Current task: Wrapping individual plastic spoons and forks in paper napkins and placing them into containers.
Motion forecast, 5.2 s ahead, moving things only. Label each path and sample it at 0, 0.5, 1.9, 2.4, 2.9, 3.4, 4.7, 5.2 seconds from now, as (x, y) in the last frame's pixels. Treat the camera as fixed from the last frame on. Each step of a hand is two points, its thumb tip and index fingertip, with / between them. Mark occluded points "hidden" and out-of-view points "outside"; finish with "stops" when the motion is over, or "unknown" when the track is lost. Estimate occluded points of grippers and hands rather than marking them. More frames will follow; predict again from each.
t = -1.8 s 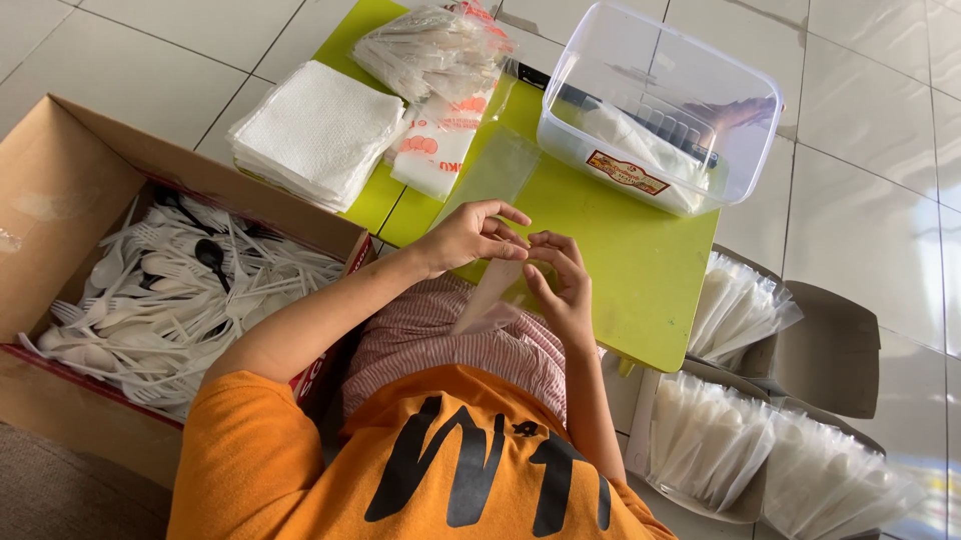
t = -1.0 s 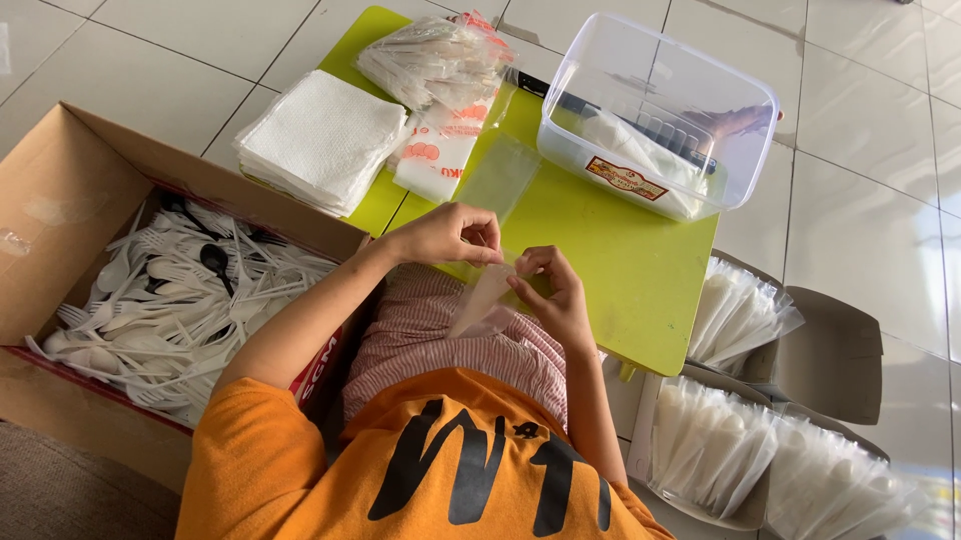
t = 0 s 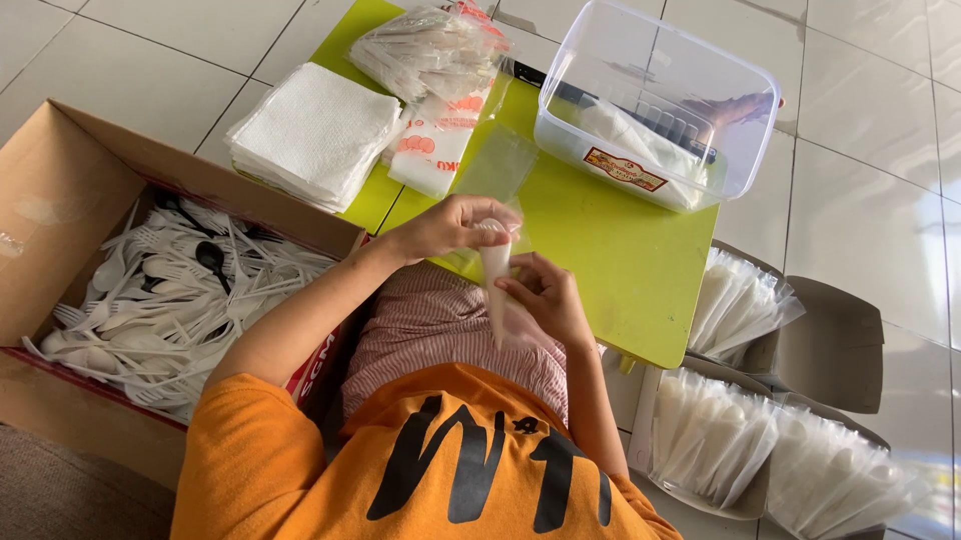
napkin-wrapped cutlery in clear sleeve: (499, 282) (540, 275) (547, 265) (564, 180) (629, 88) (610, 119) (638, 122) (638, 122)
left hand: (506, 238)/(515, 223) (489, 204)/(489, 185) (496, 235)/(501, 224) (471, 176)/(465, 147) (475, 195)/(482, 173) (474, 230)/(473, 210) (479, 207)/(467, 192) (465, 204)/(466, 187)
right hand: (496, 283)/(505, 265) (548, 281)/(549, 272) (569, 273)/(570, 264) (577, 199)/(583, 189) (643, 65)/(647, 67) (614, 104)/(624, 126) (288, 142)/(282, 102) (299, 139)/(294, 104)

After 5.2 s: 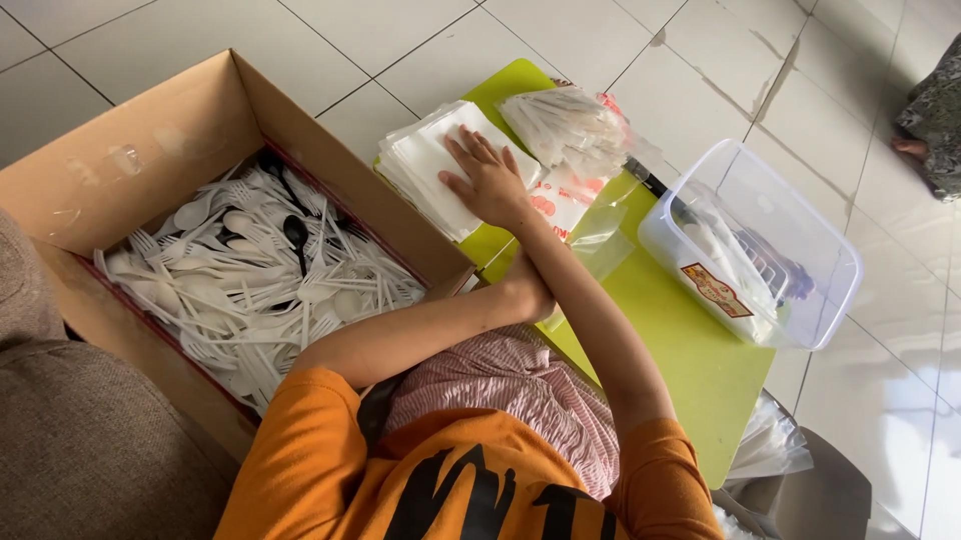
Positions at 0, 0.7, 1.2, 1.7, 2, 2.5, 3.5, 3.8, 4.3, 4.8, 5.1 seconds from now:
white paper napkin: (447, 162) (544, 129) (635, 239) (652, 274) (632, 325) (639, 355) (656, 357) stops
left hand: (553, 285)/(554, 267) (566, 296)/(559, 282) (614, 295)/(600, 245) (617, 304)/(638, 229) (591, 316)/(624, 307) (596, 412)/(617, 376) (460, 182)/(479, 157) (305, 126)/(297, 92) (225, 223)/(206, 223) (257, 251)/(253, 251) (266, 246)/(262, 242)
right hand: (440, 173)/(445, 139) (611, 137)/(569, 131) (722, 264)/(679, 225) (700, 312)/(695, 288) (683, 365)/(718, 341) (745, 411)/(764, 399) (579, 357)/(626, 317) (365, 283)/(371, 249) (352, 268)/(345, 256) (348, 257)/(344, 256) (323, 236)/(330, 235)

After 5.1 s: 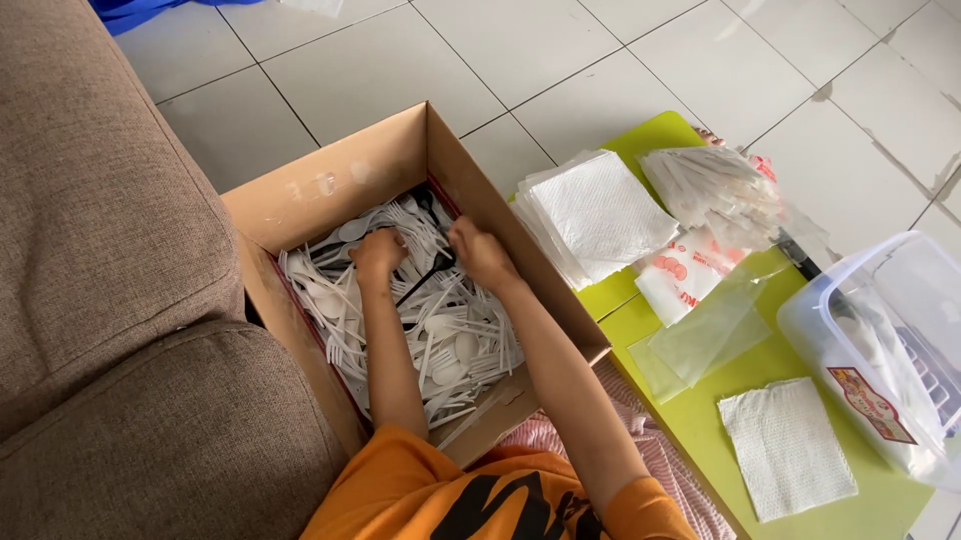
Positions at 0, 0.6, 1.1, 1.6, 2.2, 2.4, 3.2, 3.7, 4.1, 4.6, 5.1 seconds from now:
white plastic fork: hidden (425, 203) (420, 174) (412, 190) (442, 188) (434, 190) (447, 178) (446, 182) (457, 175) (451, 173) (459, 170)
left hand: (403, 248)/(399, 243) (421, 227)/(426, 204) (406, 202)/(420, 176) (399, 188)/(380, 154) (402, 179)/(409, 172) (407, 217)/(406, 217) (446, 214)/(449, 198) (439, 220)/(433, 210) (436, 188)/(429, 174) (451, 183)/(451, 166) (450, 186)/(449, 171)
right hand: (457, 249)/(463, 250) (460, 231)/(457, 200) (471, 211)/(458, 199) (436, 264)/(434, 252) (465, 225)/(462, 235) (460, 229)/(453, 232) (468, 218)/(463, 222) (467, 223)/(465, 230) (474, 218)/(470, 227) (474, 215)/(470, 220) (476, 215)/(474, 220)

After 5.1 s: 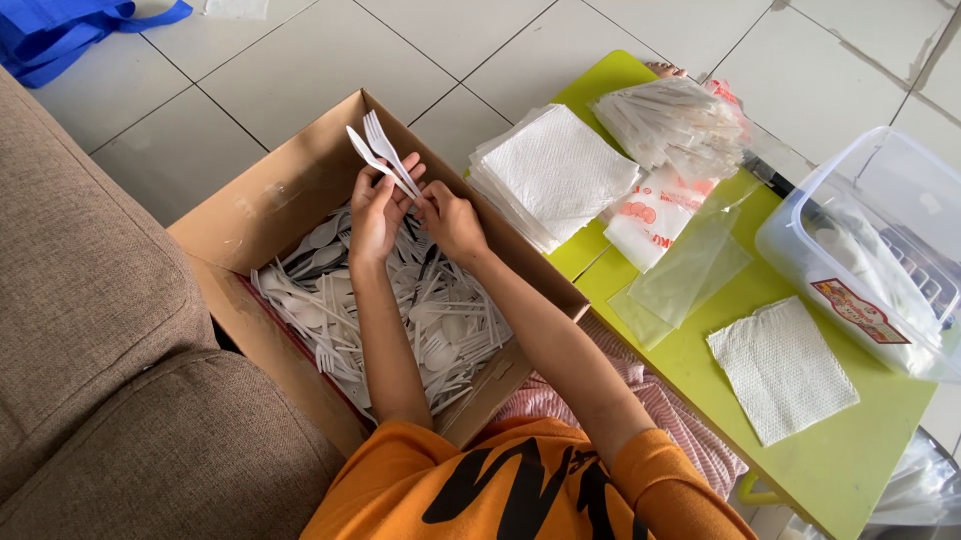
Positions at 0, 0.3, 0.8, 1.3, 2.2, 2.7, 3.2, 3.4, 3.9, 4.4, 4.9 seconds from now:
white paper napkin: (782, 369) (782, 369) (782, 369) (782, 369) (782, 369) (782, 369) (829, 380) (827, 363) stops
white plastic fork: (393, 158) (396, 168) (386, 174) (349, 217) (491, 305) (734, 376) (723, 368) (719, 365) (709, 357) (727, 357) (726, 361)
white plastic spoon: (380, 164) (392, 170) (383, 174) (349, 219) (491, 307) (733, 377) (723, 369) (718, 366) (709, 359) (726, 358) (726, 363)
left hand: (388, 176)/(385, 161) (393, 182)/(387, 169) (383, 184)/(383, 162) (280, 190)/(314, 174) (420, 228)/(436, 220) (693, 373)/(732, 372) (752, 386)/(731, 343) (722, 399)/(737, 356) (680, 338)/(691, 339) (697, 337)/(708, 340) (690, 339)/(699, 344)
right hand: (421, 201)/(422, 205) (418, 209)/(422, 213) (403, 227)/(410, 222) (398, 240)/(400, 238) (526, 352)/(517, 335) (739, 395)/(743, 381) (722, 378)/(720, 376) (730, 385)/(728, 380) (756, 389)/(757, 381) (769, 386)/(769, 377) (762, 388)/(770, 385)

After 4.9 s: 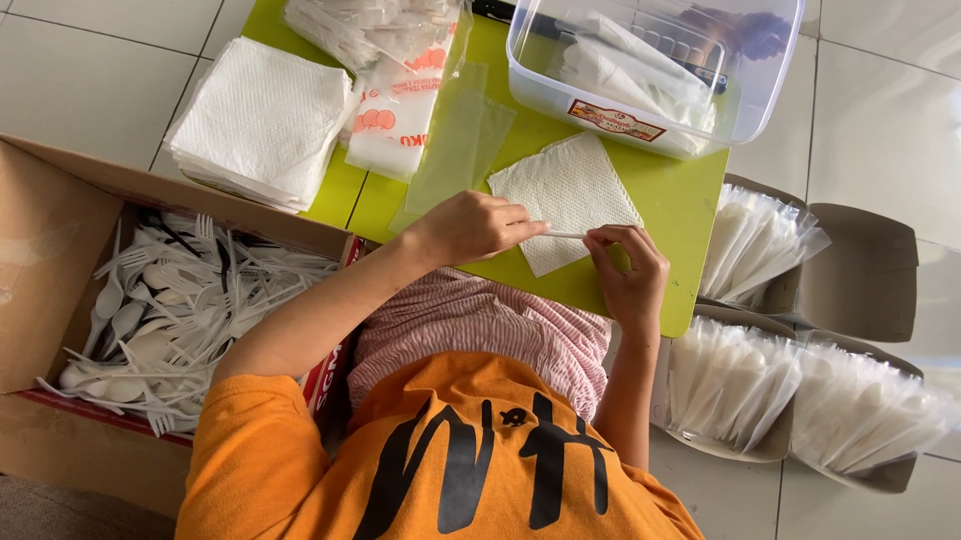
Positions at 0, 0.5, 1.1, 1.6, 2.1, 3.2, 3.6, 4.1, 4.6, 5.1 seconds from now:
left hand: (520, 227)/(529, 227) (526, 217)/(531, 221) (521, 224)/(525, 227) (524, 229)/(526, 230) (527, 236)/(527, 234) (506, 230)/(530, 231) (506, 218)/(524, 222) (511, 214)/(534, 220) (516, 211)/(536, 217) (526, 221)/(537, 208)
right hand: (586, 242)/(589, 236) (608, 252)/(594, 237) (615, 260)/(595, 250) (612, 261)/(594, 253) (611, 264)/(596, 253) (571, 258)/(573, 225) (559, 241)/(546, 229) (569, 235)/(554, 225) (563, 230)/(571, 192) (544, 238)/(548, 218)

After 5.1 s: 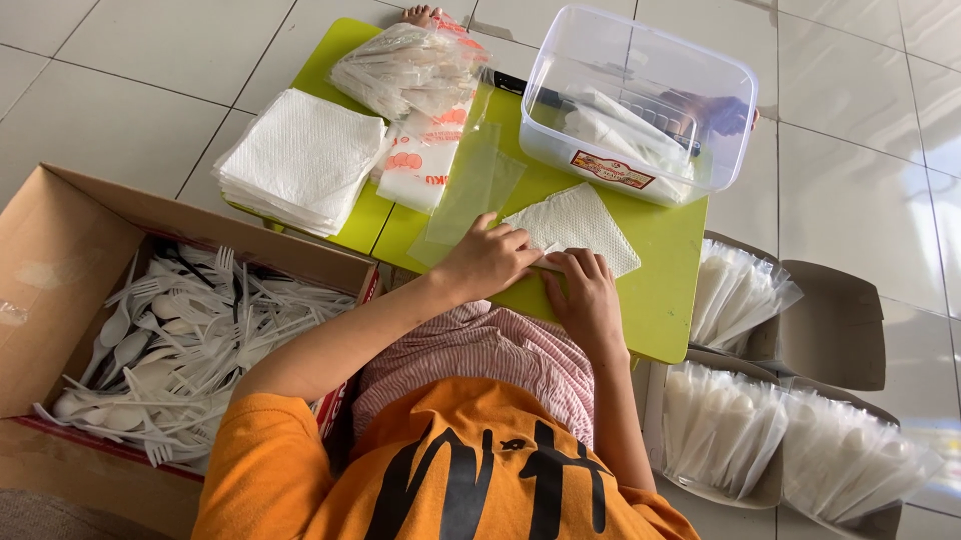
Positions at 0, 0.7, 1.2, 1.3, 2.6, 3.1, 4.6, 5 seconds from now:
white paper napkin: (571, 235) (564, 242) (564, 241) (564, 242) (557, 249) (559, 254) (554, 258) (548, 254)
left hand: (528, 263)/(538, 252) (529, 272)/(525, 271) (527, 263)/(523, 261) (527, 258)/(523, 256) (509, 270)/(511, 241) (506, 247)/(506, 236) (510, 243)/(504, 249) (498, 258)/(506, 240)
right hand: (545, 278)/(549, 260) (558, 287)/(546, 268) (562, 288)/(555, 270) (566, 286)/(555, 268) (588, 286)/(578, 268) (598, 288)/(589, 276) (599, 286)/(595, 276) (598, 283)/(596, 271)

